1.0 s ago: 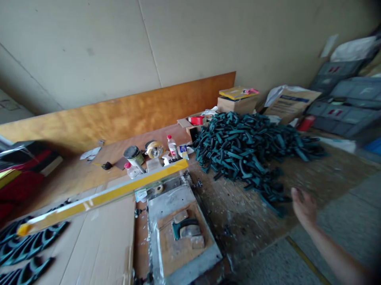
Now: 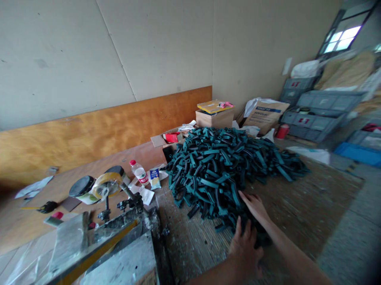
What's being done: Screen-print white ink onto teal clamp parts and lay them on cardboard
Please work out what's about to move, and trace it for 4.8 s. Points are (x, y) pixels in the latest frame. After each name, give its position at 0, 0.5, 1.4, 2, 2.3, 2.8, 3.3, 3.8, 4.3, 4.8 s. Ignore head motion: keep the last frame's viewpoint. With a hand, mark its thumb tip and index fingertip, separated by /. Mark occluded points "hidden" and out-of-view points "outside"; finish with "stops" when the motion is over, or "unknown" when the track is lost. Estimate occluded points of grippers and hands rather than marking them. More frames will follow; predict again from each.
hinged screen-printing frame with green mesh: (89, 260) (89, 260) (89, 260) outside outside outside outside outside hidden hidden
small ink-covered squeegee: (70, 237) (70, 237) (70, 237) (70, 237) outside outside outside outside hidden hidden
bunch of teal clamp parts: (249, 222) (214, 235) (213, 254) stops
left hand: (266, 270)/(261, 250) (208, 262)/(210, 259) outside unknown
right hand: (248, 202)/(238, 193) (217, 222)/(216, 216) (233, 246)/(235, 241) outside/(126, 263) outside outside outside outside/(78, 262) outside (186, 229)/(183, 224)

